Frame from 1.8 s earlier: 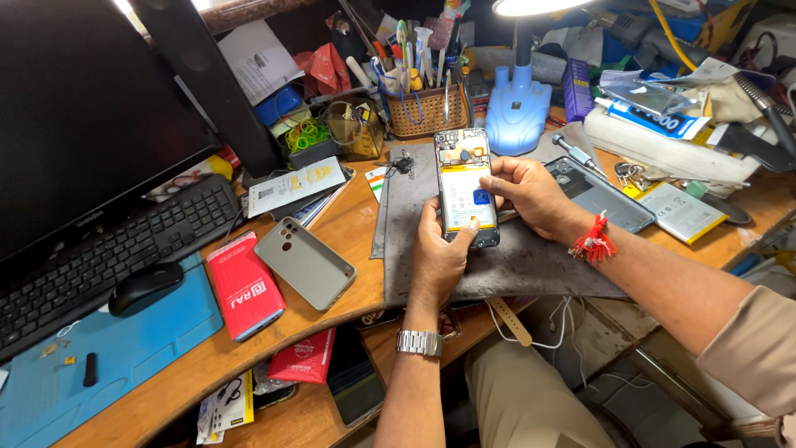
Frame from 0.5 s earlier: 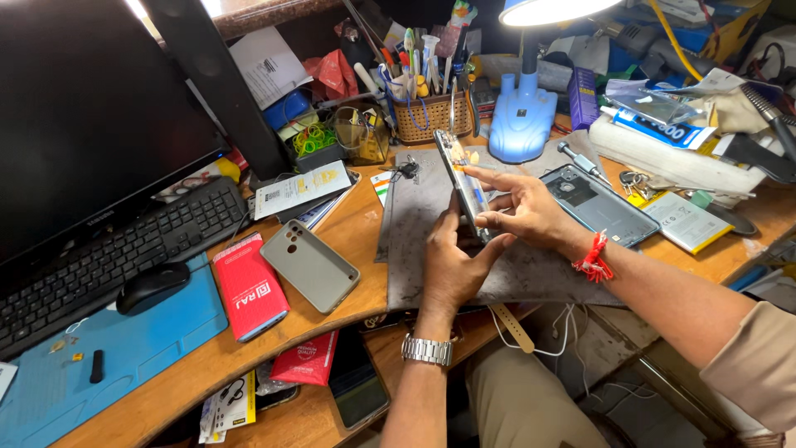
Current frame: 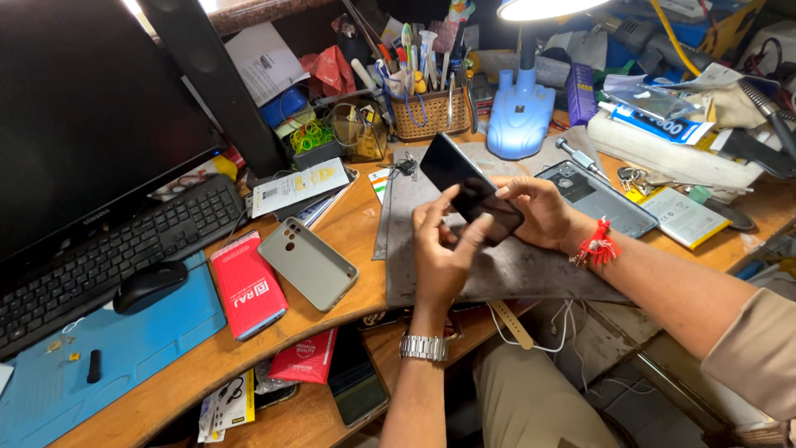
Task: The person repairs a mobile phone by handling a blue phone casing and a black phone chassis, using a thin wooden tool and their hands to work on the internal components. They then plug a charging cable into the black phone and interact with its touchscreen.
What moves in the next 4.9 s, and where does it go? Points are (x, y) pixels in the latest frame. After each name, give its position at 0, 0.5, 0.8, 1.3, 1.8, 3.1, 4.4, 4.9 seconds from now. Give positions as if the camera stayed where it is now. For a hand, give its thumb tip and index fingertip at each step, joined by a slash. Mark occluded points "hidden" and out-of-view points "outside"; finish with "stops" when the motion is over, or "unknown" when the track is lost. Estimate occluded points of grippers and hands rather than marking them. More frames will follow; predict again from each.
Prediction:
black smartphone with open back: (471, 189) (477, 193) (477, 187) (479, 185) (464, 188) (443, 213) (442, 213) (429, 212)
left hand: (486, 223)/(457, 189) (443, 210)/(434, 200) (448, 214)/(451, 211) (450, 214)/(455, 213) (454, 214)/(450, 193) (463, 225)/(451, 194) (449, 225)/(450, 185) (430, 211)/(442, 190)
right hand: (504, 189)/(468, 190) (507, 182)/(463, 197) (508, 174)/(470, 195) (511, 181)/(469, 193) (478, 221)/(472, 174) (520, 267)/(528, 196) unknown

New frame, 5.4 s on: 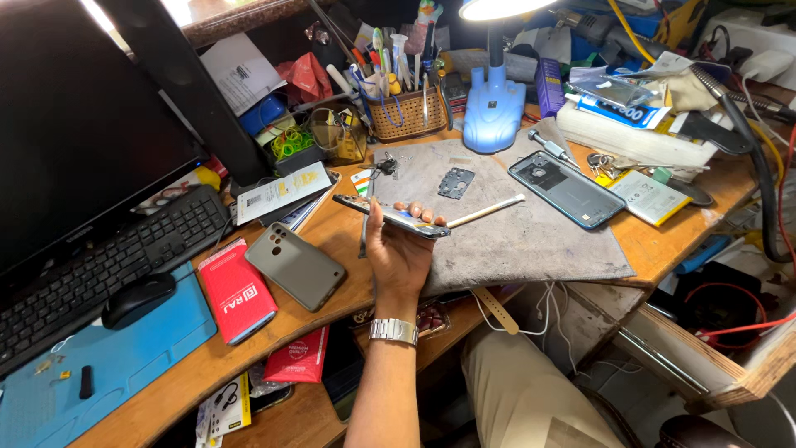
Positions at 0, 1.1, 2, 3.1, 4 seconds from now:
black smartphone with open back: (392, 217) (392, 218) (400, 208) (407, 205) (395, 212)
white charging cable: hidden (628, 280) (778, 425) stops
black charging cable: hidden hidden outside outside (558, 431)
left hand: (369, 205)/(400, 211) (374, 207)/(402, 212) (383, 197)/(411, 204) (389, 193)/(418, 200) (379, 199)/(403, 210)

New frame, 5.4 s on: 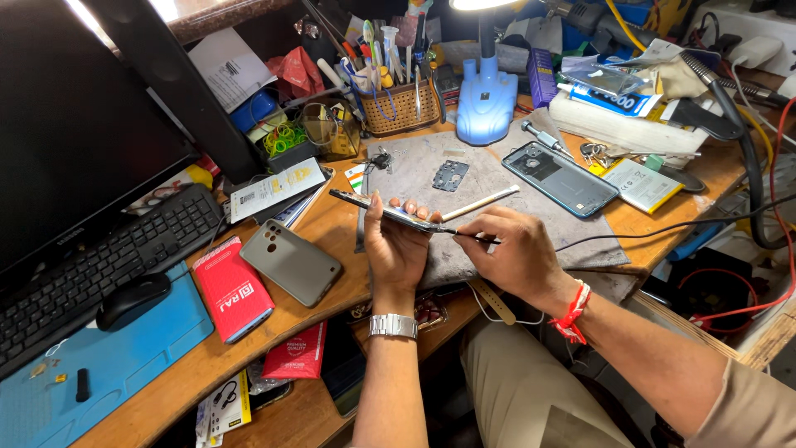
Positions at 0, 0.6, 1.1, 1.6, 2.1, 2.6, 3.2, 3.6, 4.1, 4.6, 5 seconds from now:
black smartphone with open back: (387, 212) (389, 208) (406, 204) (413, 193) (422, 190) (423, 189) (425, 190) (424, 190) (415, 206) stops
black charging cable: (622, 235) (613, 240) (637, 254) (519, 261) stops
left hand: (371, 199)/(395, 209) (390, 198)/(404, 210) (409, 193)/(413, 191) (409, 193)/(408, 193) (390, 194)/(415, 197) (390, 194)/(411, 185) (394, 197)/(410, 186) (392, 199)/(402, 188) (442, 206)/(414, 190) (445, 227)/(417, 185) (449, 228)/(433, 196)
right hand: (459, 240)/(463, 233) (461, 242)/(467, 242) (451, 240)/(461, 212) (443, 183)/(424, 183) (458, 175)/(440, 179) (462, 178)/(442, 176) (465, 186)/(444, 179) (463, 189)/(440, 179) (470, 202)/(431, 198) (458, 221)/(426, 178) (459, 228)/(410, 185)

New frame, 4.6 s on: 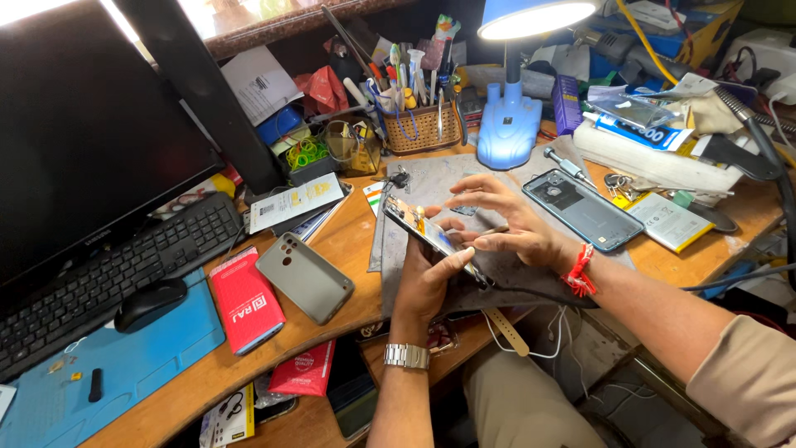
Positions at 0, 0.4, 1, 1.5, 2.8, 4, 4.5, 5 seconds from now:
black smartphone with open back: (430, 236) (434, 234) (439, 232) (437, 224) (534, 387) (547, 432) (523, 396) (499, 373)
black charging cable: (547, 295) (547, 295) (547, 295) (547, 295) (547, 295) (547, 295) (547, 295) (780, 410)
left hand: (466, 253)/(439, 209) (470, 255)/(454, 220) (476, 253)/(446, 198) (473, 232)/(440, 207) (488, 311)/(489, 341) (513, 377)/(508, 383) (467, 343)/(469, 359) (438, 322)/(447, 345)
right hand: (480, 249)/(448, 204) (481, 257)/(432, 210) (472, 259)/(428, 208) (475, 224)/(428, 211) (545, 394)/(527, 371) (560, 409)/(549, 409) (606, 345)/(586, 337) (574, 399)/(579, 376)

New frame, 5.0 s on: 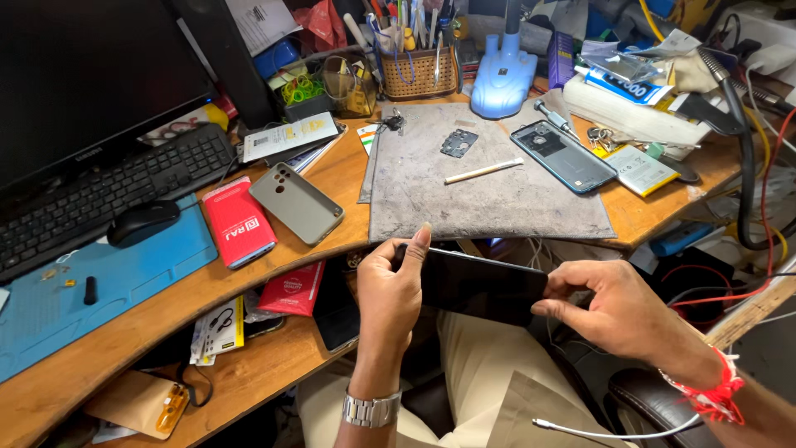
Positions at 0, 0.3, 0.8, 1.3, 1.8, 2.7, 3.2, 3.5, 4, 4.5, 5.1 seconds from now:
black smartphone with open back: (475, 285) (472, 294) (426, 317) (465, 411) (462, 385) (459, 371) (462, 353) (463, 345) (464, 340) (458, 350) (440, 299)
black charging cable: (709, 300) (716, 291) (789, 341) (643, 338) (617, 354) (626, 355) (634, 359) (643, 356) (654, 354) (722, 341) (712, 365)
left hand: (424, 233)/(430, 257) (421, 239)/(426, 261) (383, 263)/(389, 278) (438, 348)/(431, 365) (431, 323)/(428, 345) (438, 291)/(432, 343) (397, 264)/(437, 286) (364, 289)/(419, 279) (391, 323)/(456, 302) (395, 322)/(456, 301) (371, 277)/(441, 251)
right hand: (539, 311)/(546, 295) (542, 316)/(542, 305) (554, 349)/(545, 335) (486, 377)/(467, 385) (485, 352)/(452, 365) (483, 386)/(457, 357) (500, 333)/(455, 335) (501, 346)/(453, 321) (500, 318)/(465, 309) (508, 325)/(478, 326) (587, 325)/(572, 300)

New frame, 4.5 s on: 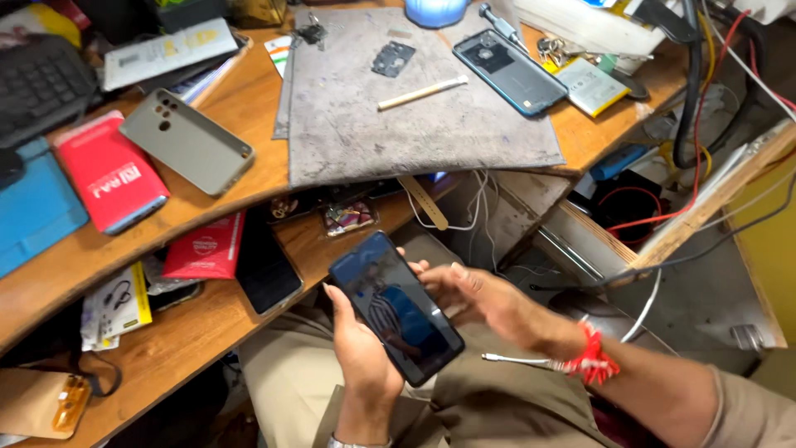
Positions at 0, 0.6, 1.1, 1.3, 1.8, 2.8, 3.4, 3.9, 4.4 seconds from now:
black smartphone with open back: (397, 307) (372, 254) (429, 245) (449, 266) (385, 197) (399, 185) (410, 160) (378, 98) (365, 82)
black charging cable: (659, 266) (645, 285) (620, 240) (521, 155) (505, 234) (628, 218) (628, 216) (493, 214) (493, 214)
left hand: (322, 284)/(393, 253) (285, 237)/(369, 197) (343, 212)/(445, 197) (368, 226)/(462, 209) (294, 181)/(386, 142) (300, 179)/(380, 123) (306, 147)/(413, 102) (289, 65)/(387, 46) (291, 53)/(359, 36)
right hand: (451, 274)/(419, 276) (531, 260)/(517, 236) (452, 263)/(476, 174) (486, 172)/(504, 132) (516, 250)/(504, 230) (493, 251)/(491, 247) (485, 244)/(509, 223) (443, 40)/(425, 41) (405, 67)/(362, 36)

